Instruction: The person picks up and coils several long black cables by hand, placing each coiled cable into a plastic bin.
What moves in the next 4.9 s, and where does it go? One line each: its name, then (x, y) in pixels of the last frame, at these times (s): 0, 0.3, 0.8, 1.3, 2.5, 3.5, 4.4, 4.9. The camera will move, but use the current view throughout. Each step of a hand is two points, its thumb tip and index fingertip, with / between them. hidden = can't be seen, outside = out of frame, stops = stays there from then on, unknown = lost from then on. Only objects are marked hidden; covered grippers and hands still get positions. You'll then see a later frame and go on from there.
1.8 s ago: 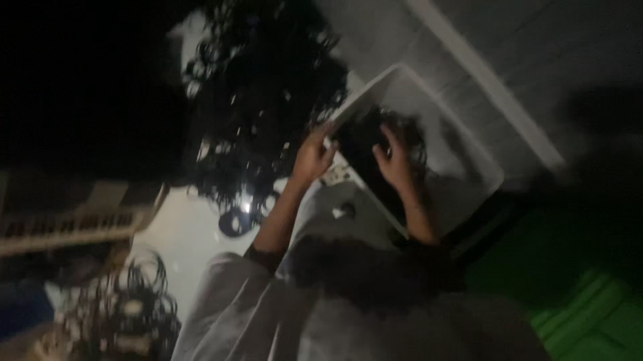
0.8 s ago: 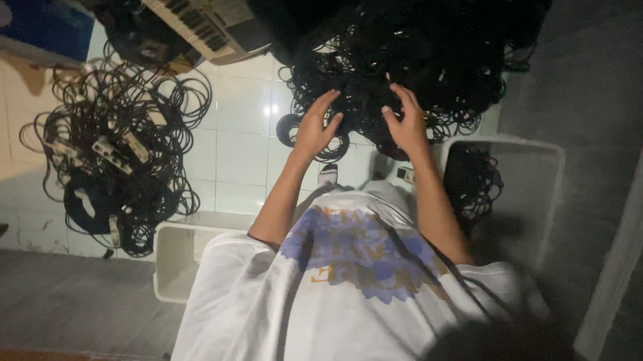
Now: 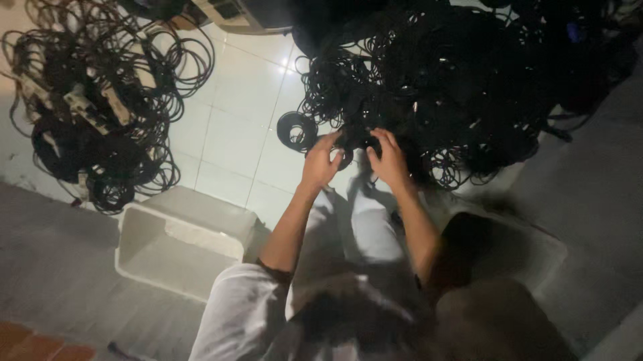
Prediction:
long black cable: hidden (350, 128) (347, 137) (343, 148) (338, 192) (404, 265) (395, 260) (396, 254)
left hand: (341, 153)/(339, 135) (339, 148)/(338, 134) (340, 153)/(339, 142) (336, 153)/(336, 148) (342, 190)/(328, 159) (366, 233)/(366, 225) (391, 261)/(383, 257) (388, 262)/(391, 239)
right hand: (370, 150)/(373, 133) (360, 142)/(362, 130) (346, 157)/(347, 148) (337, 156)/(343, 148) (338, 209)/(340, 207) (499, 292)/(484, 301) (398, 270)/(421, 254) (412, 271)/(424, 251)

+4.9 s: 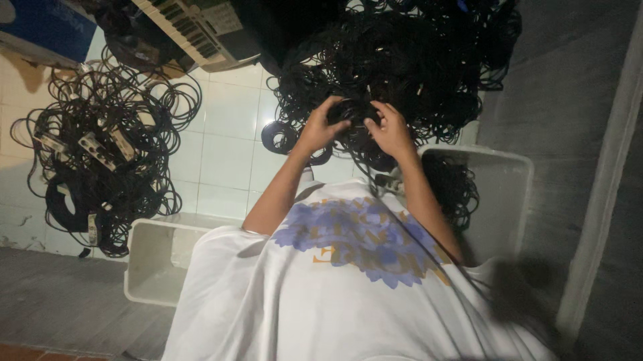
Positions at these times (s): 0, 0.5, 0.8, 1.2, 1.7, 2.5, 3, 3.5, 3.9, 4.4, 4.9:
long black cable: (352, 114) (355, 125) (341, 120) (323, 123) (329, 114) (336, 117) (335, 125) (337, 135) (341, 130) (359, 144) (337, 130)
left hand: (349, 125)/(344, 102) (350, 116)/(350, 104) (332, 122)/(334, 107) (304, 109)/(297, 101) (333, 107)/(322, 89) (335, 89)/(335, 84) (330, 100)/(331, 97) (337, 122)/(336, 110) (330, 109)/(325, 96) (367, 152)/(359, 126) (325, 129)/(319, 125)
right hand: (366, 121)/(370, 103) (375, 112)/(372, 108) (384, 105)/(380, 102) (407, 107)/(407, 96) (381, 122)/(381, 106) (357, 126)/(357, 125) (395, 131)/(386, 124) (345, 151)/(344, 140) (371, 149)/(377, 126) (381, 142)/(382, 143) (396, 123)/(395, 120)

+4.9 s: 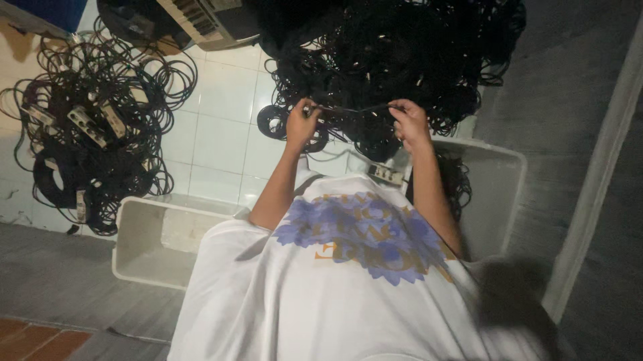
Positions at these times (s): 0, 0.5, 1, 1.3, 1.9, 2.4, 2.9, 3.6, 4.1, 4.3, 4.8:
long black cable: (332, 113) (340, 112) (337, 112) (335, 114) (328, 118) (340, 128) (339, 121) (322, 121) (342, 117) (362, 110) (331, 104)
left hand: (319, 111)/(314, 107) (332, 103)/(331, 105) (322, 70)/(320, 92) (325, 81)/(329, 92) (316, 54)/(326, 62) (330, 116)/(335, 120) (334, 104)/(330, 103) (312, 114)/(309, 107) (316, 98)/(330, 103) (350, 109)/(356, 128) (308, 46)/(317, 60)
right hand: (392, 109)/(391, 105) (367, 112)/(380, 88) (352, 130)/(355, 123) (389, 117)/(391, 111) (348, 142)/(354, 143) (370, 97)/(368, 111) (382, 92)/(377, 104) (414, 87)/(406, 97) (388, 83)/(384, 88) (387, 73)/(381, 69) (349, 135)/(353, 134)

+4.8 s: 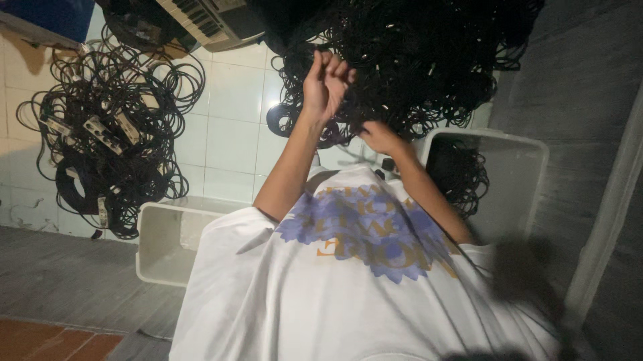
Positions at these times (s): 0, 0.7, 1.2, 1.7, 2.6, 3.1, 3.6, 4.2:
long black cable: (342, 105) (351, 121) (333, 109) (347, 120) (366, 120) (346, 107) (357, 114) (340, 109)
left hand: (317, 50)/(327, 63) (354, 103)/(355, 105) (311, 77)/(318, 86) (310, 112)/(318, 115) (357, 115)/(359, 122) (343, 78)/(340, 62) (349, 105)/(347, 114) (311, 70)/(316, 76)
right hand: (361, 134)/(365, 132) (365, 107)/(361, 108) (378, 109)/(391, 123) (416, 77)/(414, 102) (388, 104)/(391, 89) (372, 108)/(375, 124) (399, 78)/(393, 79) (398, 88)/(397, 99)

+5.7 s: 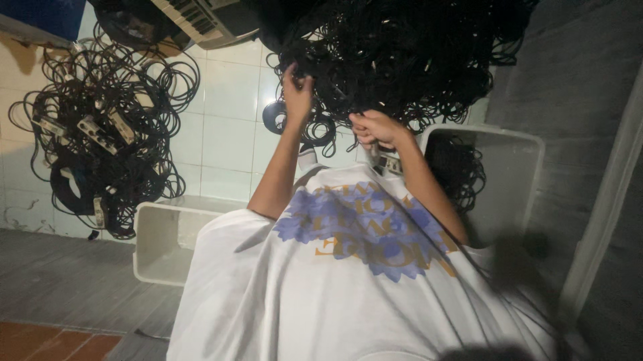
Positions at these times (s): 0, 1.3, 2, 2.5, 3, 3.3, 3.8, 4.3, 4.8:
long black cable: (327, 105) (362, 118) (356, 122) (361, 122) (361, 118) (359, 115) (354, 114) (361, 124) (372, 122)
left hand: (307, 76)/(297, 66) (364, 126)/(356, 133) (355, 134)/(354, 124) (357, 121)/(361, 107) (356, 113)/(360, 115) (351, 100)/(348, 87) (353, 97)/(360, 101) (361, 123)/(368, 130) (373, 141)/(359, 136)
right hand: (351, 115)/(364, 128) (390, 78)/(378, 81) (371, 96)/(364, 105) (370, 104)/(366, 136) (387, 96)/(376, 121) (364, 91)/(356, 102) (365, 108)/(364, 122) (365, 96)/(360, 102) (404, 68)/(387, 69)

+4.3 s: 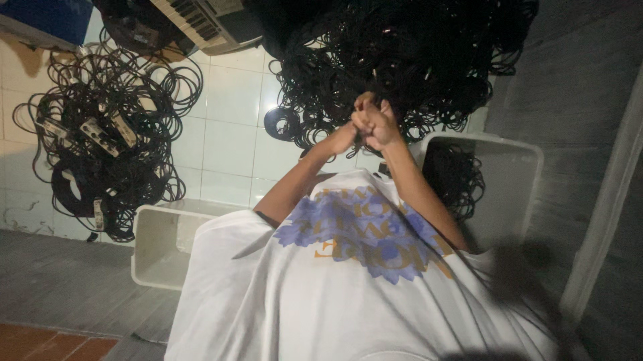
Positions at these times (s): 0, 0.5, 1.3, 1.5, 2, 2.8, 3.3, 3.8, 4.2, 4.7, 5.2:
long black cable: (362, 130) (373, 128) (369, 134) (364, 135) (348, 125) (350, 117) (373, 121) (353, 129) (350, 112) (375, 119) (352, 110)
left hand: (362, 129)/(369, 136) (373, 147)/(360, 142) (373, 153)/(356, 157) (368, 155)/(360, 151) (350, 125)/(348, 117) (352, 103)/(346, 110) (367, 119)/(366, 135) (368, 130)/(361, 126) (343, 93)/(335, 110) (364, 136)/(359, 140) (367, 134)/(357, 131)
right hand: (366, 103)/(361, 109) (405, 76)/(388, 77) (394, 81)/(385, 92) (371, 94)/(363, 109) (347, 130)/(354, 128) (348, 119)/(351, 130) (401, 72)/(390, 81) (360, 103)/(360, 124) (375, 112)/(370, 132) (400, 73)/(392, 68) (360, 100)/(373, 125)

